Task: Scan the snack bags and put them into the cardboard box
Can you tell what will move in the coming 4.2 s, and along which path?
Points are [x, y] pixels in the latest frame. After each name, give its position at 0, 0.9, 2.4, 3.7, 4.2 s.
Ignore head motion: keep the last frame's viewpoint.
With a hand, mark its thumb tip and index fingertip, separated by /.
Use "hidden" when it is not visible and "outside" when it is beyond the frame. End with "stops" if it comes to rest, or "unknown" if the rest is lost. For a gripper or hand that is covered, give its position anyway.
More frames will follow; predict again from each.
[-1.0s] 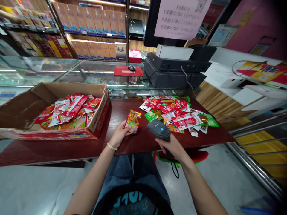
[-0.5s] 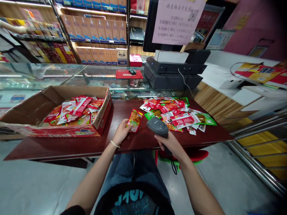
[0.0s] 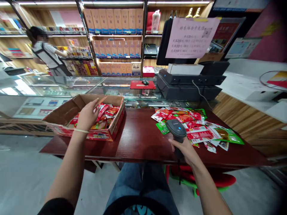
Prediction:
black handheld barcode scanner: [177, 131] [219, 127] [160, 112] [162, 112] [164, 111]
long red snack bag: hidden [184, 117] [141, 111] [124, 97] [104, 108]
left hand: [101, 108]/[98, 100] [182, 122]/[183, 117] [140, 113]/[139, 112] [118, 104]/[120, 98] [104, 107]/[104, 103]
right hand: [168, 139]/[173, 141] [212, 131]/[215, 134] [158, 116]/[160, 113] [158, 115]/[161, 116] [159, 114]/[164, 118]

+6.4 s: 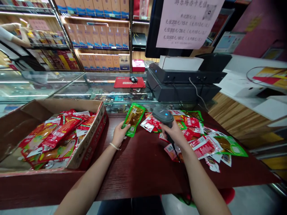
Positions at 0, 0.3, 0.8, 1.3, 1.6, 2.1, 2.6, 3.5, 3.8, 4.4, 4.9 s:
black handheld barcode scanner: [164, 119] [155, 123] [157, 122] [163, 120] [162, 119] [173, 115] [193, 112] [171, 117] [160, 119] [152, 126] [161, 119]
green snack bag with clear window: [134, 119] [135, 119] [135, 120] [119, 110] [51, 119] [58, 133] stops
small red snack bag: [154, 121] [154, 121] [154, 121] [154, 121] [154, 121] [154, 121] [158, 117] [134, 124] [132, 121] [134, 121] [134, 117]
left hand: [131, 125]/[131, 122] [132, 125]/[131, 122] [132, 125]/[131, 123] [103, 127]/[111, 115] [51, 130]/[55, 118] [107, 120]/[110, 114] [163, 120]/[161, 116] [133, 125]/[134, 121] [132, 126]/[130, 117] [129, 126]/[129, 122] [128, 123]/[129, 118]
right hand: [160, 124]/[164, 120] [152, 130]/[152, 122] [154, 128]/[157, 128] [158, 125]/[163, 129] [157, 126]/[162, 130] [167, 121]/[170, 124] [187, 115]/[188, 119] [166, 121]/[169, 125] [156, 125]/[161, 126] [150, 132]/[151, 128] [157, 125]/[161, 126]

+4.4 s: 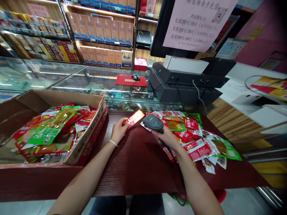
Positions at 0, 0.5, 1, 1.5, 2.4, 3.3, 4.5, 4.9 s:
black handheld barcode scanner: [154, 125] [163, 119] [168, 118] [173, 117] [215, 116] [191, 115] [154, 128] [156, 123]
small red snack bag: [134, 119] [135, 115] [70, 103] hidden hidden hidden hidden hidden
white snack bag with dark contents: [171, 113] [171, 113] hidden hidden [179, 113] [143, 125] [120, 119] [123, 118]
left hand: [129, 124]/[129, 120] [130, 120]/[131, 116] [64, 117]/[65, 105] [86, 119]/[91, 111] [174, 118]/[172, 114] [140, 125]/[139, 122] [128, 123]/[126, 120] [129, 124]/[127, 122]
right hand: [151, 131]/[152, 127] [158, 124]/[163, 126] [163, 124]/[166, 127] [167, 122]/[170, 125] [208, 118]/[208, 121] [184, 119]/[184, 122] [154, 136]/[151, 125] [154, 131]/[154, 124]

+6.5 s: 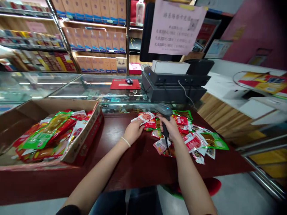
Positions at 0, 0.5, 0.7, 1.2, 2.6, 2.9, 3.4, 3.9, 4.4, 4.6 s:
black handheld barcode scanner: [164, 113] [170, 111] [168, 112] [154, 116] [152, 117] [148, 119] [154, 117] [172, 112] stops
white and red snack bag with dark contents: [144, 118] [148, 117] [140, 117] [127, 116] [125, 115] [70, 114] [72, 135] stops
left hand: [143, 125]/[145, 122] [141, 124]/[145, 119] [136, 122]/[139, 119] [126, 121]/[124, 121] [107, 121]/[111, 118] [54, 125]/[51, 120] [95, 118]/[100, 114] [151, 123]/[153, 120] [152, 129]/[156, 122] [151, 124]/[154, 121]
right hand: [159, 117]/[161, 118] [165, 114]/[166, 116] [163, 114]/[165, 116] [151, 120]/[155, 117] [147, 123]/[151, 126] [143, 125]/[147, 130] [149, 122]/[153, 125] [168, 115]/[169, 116] stops

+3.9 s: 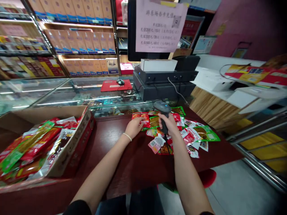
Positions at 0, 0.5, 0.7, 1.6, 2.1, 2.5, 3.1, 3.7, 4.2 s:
black handheld barcode scanner: [163, 110] [165, 110] [164, 110] [139, 121] [140, 120] [143, 118] [141, 121] [142, 117] [155, 112]
red snack bag with white lettering: [145, 121] [145, 121] [145, 119] [117, 120] [117, 120] [119, 121] [52, 120] [62, 132] [62, 132]
left hand: [144, 123]/[146, 121] [146, 129]/[149, 122] [144, 124]/[148, 121] [114, 124]/[113, 122] [114, 124]/[113, 122] [116, 123]/[114, 123] [32, 131]/[38, 124] [73, 127]/[76, 120] [136, 121]/[133, 122]
right hand: [159, 114]/[161, 115] [161, 113]/[163, 115] [160, 114]/[162, 115] [137, 127]/[140, 122] [138, 127]/[142, 126] [140, 124]/[144, 124] [135, 126]/[140, 128] [139, 122]/[143, 124] [152, 116]/[155, 117]

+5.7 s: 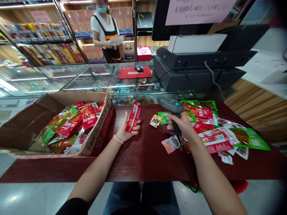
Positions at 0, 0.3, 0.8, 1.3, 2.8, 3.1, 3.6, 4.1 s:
black handheld barcode scanner: [173, 109] [170, 110] [159, 120] [161, 118] [174, 112] [182, 108] [183, 108] [171, 111]
red snack bag with white lettering: [133, 117] [138, 123] [136, 124] [136, 123] [46, 129] stops
small yellow and white snack packet: [156, 121] [156, 121] [156, 121] [156, 121] [156, 121] [159, 121] [156, 117] [140, 107]
left hand: [129, 112]/[139, 121] [139, 122]/[142, 120] [140, 124]/[140, 124] [140, 122]/[138, 119] [133, 114]/[134, 108] [158, 119]/[158, 115] [154, 122]/[155, 120] [140, 109]/[140, 107]
right hand: [168, 114]/[173, 118] [165, 115]/[170, 116] [158, 129]/[157, 123] [159, 127]/[163, 127] [169, 118]/[175, 120] [178, 114]/[180, 114] [178, 112]/[180, 113] [167, 117]/[171, 116]

